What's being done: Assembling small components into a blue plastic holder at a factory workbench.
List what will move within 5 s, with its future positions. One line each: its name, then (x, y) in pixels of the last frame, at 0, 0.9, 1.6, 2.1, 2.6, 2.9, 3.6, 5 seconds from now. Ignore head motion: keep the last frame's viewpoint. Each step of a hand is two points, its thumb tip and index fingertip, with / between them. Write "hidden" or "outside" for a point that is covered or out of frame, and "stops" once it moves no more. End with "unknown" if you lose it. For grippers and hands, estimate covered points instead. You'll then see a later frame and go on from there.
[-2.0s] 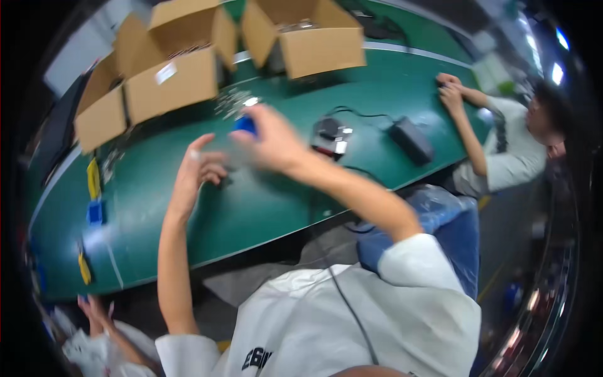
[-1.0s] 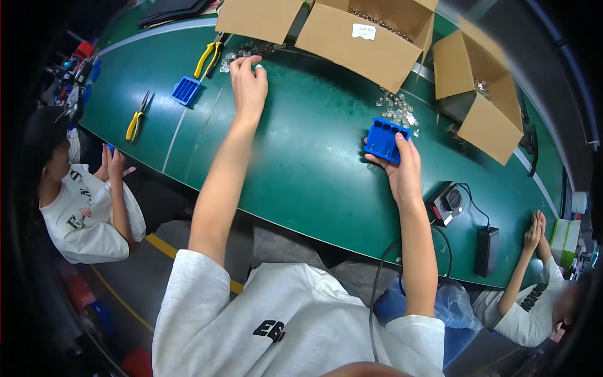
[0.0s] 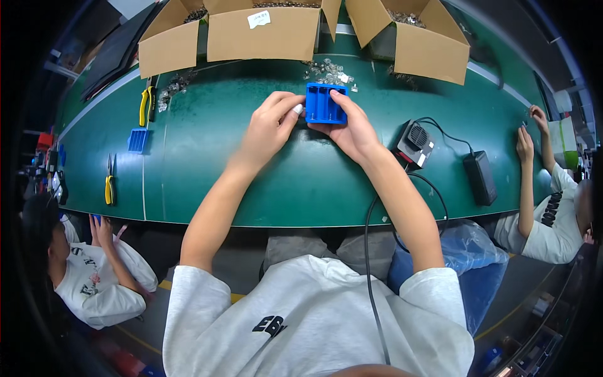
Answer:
blue plastic battery holder: (325, 104) (323, 107) (305, 120) (306, 120) (298, 122) (297, 122) (301, 125) (283, 183)
left hand: (297, 109)/(304, 98) (291, 104)/(298, 99) (289, 107)/(291, 101) (288, 109)/(292, 102) (286, 110)/(287, 102) (280, 105)/(282, 100) (287, 107)/(285, 94) (397, 75)/(388, 71)
right hand: (338, 90)/(319, 92) (329, 95)/(322, 94) (320, 105)/(306, 108) (317, 106)/(305, 109) (302, 112)/(299, 113) (307, 105)/(299, 116) (301, 112)/(309, 124) (276, 178)/(261, 166)

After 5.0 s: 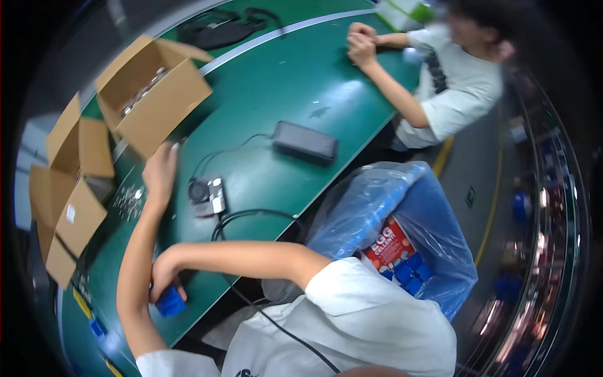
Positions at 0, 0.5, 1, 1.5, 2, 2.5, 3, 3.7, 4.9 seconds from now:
blue plastic battery holder: (170, 302) (152, 294) (133, 234) (132, 232) (151, 205) (150, 207) (139, 226) (139, 209) (139, 225)
left hand: (175, 146)/(172, 147) (109, 237)/(112, 241) (130, 243)/(132, 243) (126, 245)/(128, 238) (116, 291)/(109, 283) outside outside (98, 322)/(83, 304) (118, 235)/(119, 231)
right hand: (157, 306)/(153, 300) (136, 289)/(151, 293) (127, 222)/(128, 229) (128, 219)/(127, 226) (142, 195)/(144, 199) (141, 196)/(141, 203) (132, 220)/(131, 222) (136, 193)/(132, 210) (135, 203)/(130, 217)

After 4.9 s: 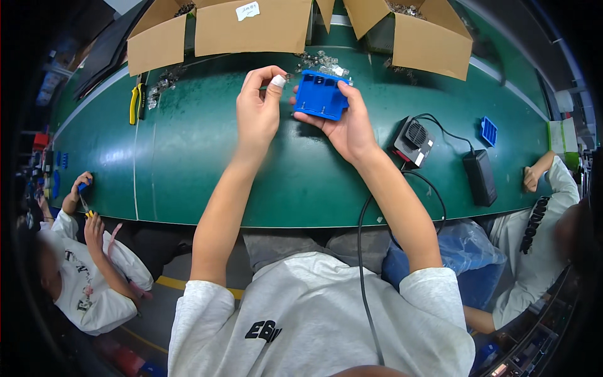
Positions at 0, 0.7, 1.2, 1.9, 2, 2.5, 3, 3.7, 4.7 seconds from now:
blue plastic battery holder: (321, 95) (312, 108) (313, 108) (284, 105) (284, 104) (296, 113) (300, 116) (307, 117) (290, 124)
small metal spring contact: (287, 77) (309, 91) (313, 92) hidden hidden hidden hidden hidden hidden
left hand: (286, 79)/(288, 77) (305, 89)/(303, 85) (304, 91)/(304, 86) (279, 87)/(278, 80) (278, 87)/(277, 80) (285, 91)/(287, 83) (294, 94)/(295, 91) (301, 97)/(300, 93) (301, 82)/(299, 75)
right hand: (349, 77)/(315, 79) (328, 89)/(298, 91) (327, 88)/(297, 93) (299, 88)/(281, 101) (299, 87)/(281, 102) (312, 88)/(290, 103) (312, 93)/(299, 106) (314, 93)/(301, 103) (303, 98)/(291, 108)

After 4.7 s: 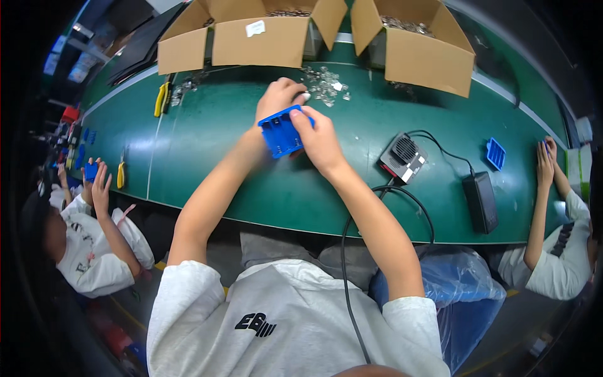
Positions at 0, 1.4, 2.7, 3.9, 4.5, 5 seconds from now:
blue plastic battery holder: (284, 132) (314, 105) (298, 97) (291, 107) (316, 116) (313, 118)
left hand: (305, 97)/(304, 90) (298, 115)/(301, 110) (284, 99)/(290, 96) (280, 105)/(284, 100) (289, 102)/(290, 96) (292, 104)/(293, 100)
right hand: (295, 110)/(288, 118) (313, 101)/(320, 97) (307, 100)/(315, 96) (300, 106)/(308, 99) (320, 107)/(313, 110) (316, 108)/(311, 111)

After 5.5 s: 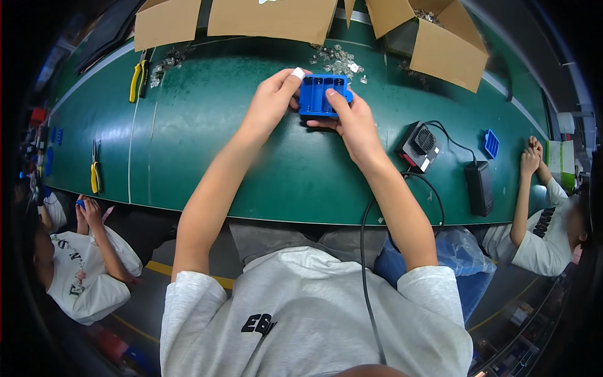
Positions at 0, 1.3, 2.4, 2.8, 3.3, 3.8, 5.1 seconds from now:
blue plastic battery holder: (324, 96) (297, 85) (108, 127) stops
blue plastic battery holder: (491, 143) (491, 143) (490, 139) (448, 115) (344, 87) (363, 89) (338, 102)
left hand: (300, 73)/(311, 78) (278, 62)/(281, 73) (245, 225)/(227, 215) (231, 205)/(248, 182) (332, 79)/(330, 88) (314, 56)/(307, 49) (319, 82)/(321, 76)
right hand: (332, 88)/(321, 89) (320, 97)/(327, 73) (480, 130)/(501, 134) (435, 110)/(452, 82) (370, 72)/(344, 76) (370, 77)/(356, 78) (354, 86)/(332, 90)

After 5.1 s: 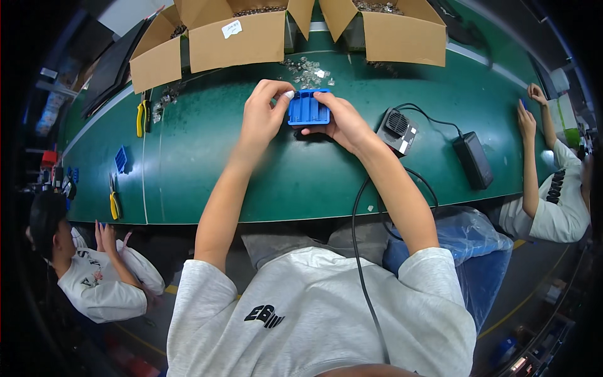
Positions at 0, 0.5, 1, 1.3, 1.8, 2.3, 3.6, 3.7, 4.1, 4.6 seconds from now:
blue plastic battery holder: (309, 107) (306, 108) (308, 106) (318, 99) (298, 144) (291, 151) (316, 99) (315, 98) (315, 103) (300, 114)
small metal spring contact: hidden hidden hidden hidden hidden hidden (283, 93) (291, 96) stops
left hand: (290, 94)/(291, 89) (291, 86)/(300, 94) (289, 90)/(301, 88) (288, 68)/(295, 64) (370, 68)/(365, 64) (364, 68)/(364, 62) (279, 90)/(282, 84) (285, 97)/(288, 91) (289, 100)/(293, 97) (284, 100)/(286, 94)
right hand: (320, 90)/(304, 99) (310, 96)/(301, 103) (302, 110)/(307, 92) (315, 92)/(310, 93) (285, 119)/(279, 128) (279, 147)/(266, 126) (322, 84)/(306, 87) (322, 84)/(308, 88) (320, 87)/(313, 91) (312, 97)/(298, 107)

